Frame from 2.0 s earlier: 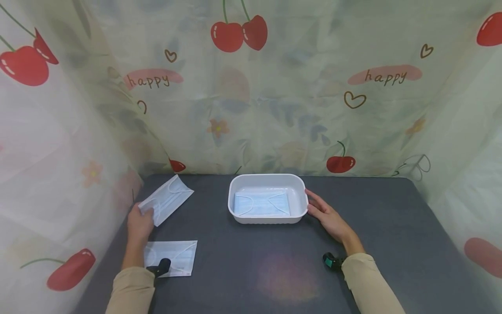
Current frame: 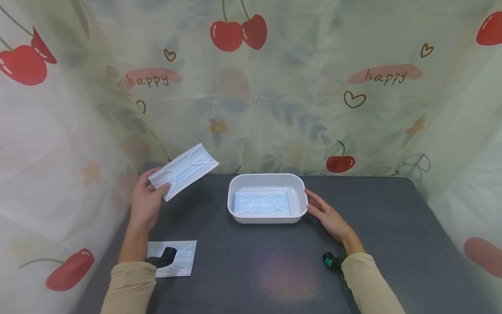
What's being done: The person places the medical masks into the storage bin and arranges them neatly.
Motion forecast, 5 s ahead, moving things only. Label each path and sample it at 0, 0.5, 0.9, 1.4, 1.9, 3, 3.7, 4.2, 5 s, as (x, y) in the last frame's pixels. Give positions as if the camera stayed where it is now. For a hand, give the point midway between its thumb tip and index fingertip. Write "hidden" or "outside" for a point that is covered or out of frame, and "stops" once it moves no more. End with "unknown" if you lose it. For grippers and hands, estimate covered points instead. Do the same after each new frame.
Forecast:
light blue medical mask: (184, 172) (196, 169) (209, 168) (227, 171) (241, 176) (261, 188) (265, 196) (264, 201) (262, 204)
left hand: (170, 175) (181, 171) (192, 168) (210, 170) (225, 170) (248, 178) (253, 186) (250, 188) (242, 185)

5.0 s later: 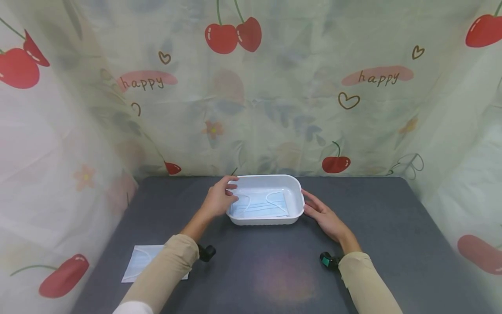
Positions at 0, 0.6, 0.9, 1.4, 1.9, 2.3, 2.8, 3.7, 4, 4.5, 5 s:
left hand: (239, 187) (235, 186) (232, 187) (220, 192) (209, 197) (196, 203) (180, 211) (151, 230) (144, 235) (145, 238) (148, 241)

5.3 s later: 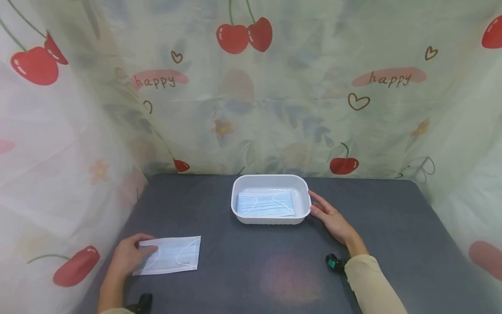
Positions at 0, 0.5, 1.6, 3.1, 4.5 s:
light blue medical mask: (168, 255) (170, 246) (172, 233) (200, 199) (236, 182)
left hand: (159, 239) (160, 229) (162, 219) (186, 190) (221, 175)

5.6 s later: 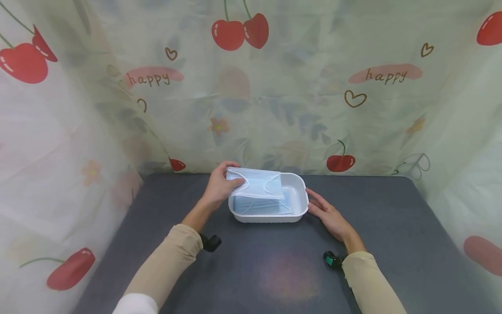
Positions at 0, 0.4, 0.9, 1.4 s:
light blue medical mask: (255, 184) (261, 189) (264, 194) (266, 198)
left hand: (242, 173) (249, 177) (252, 182) (251, 186)

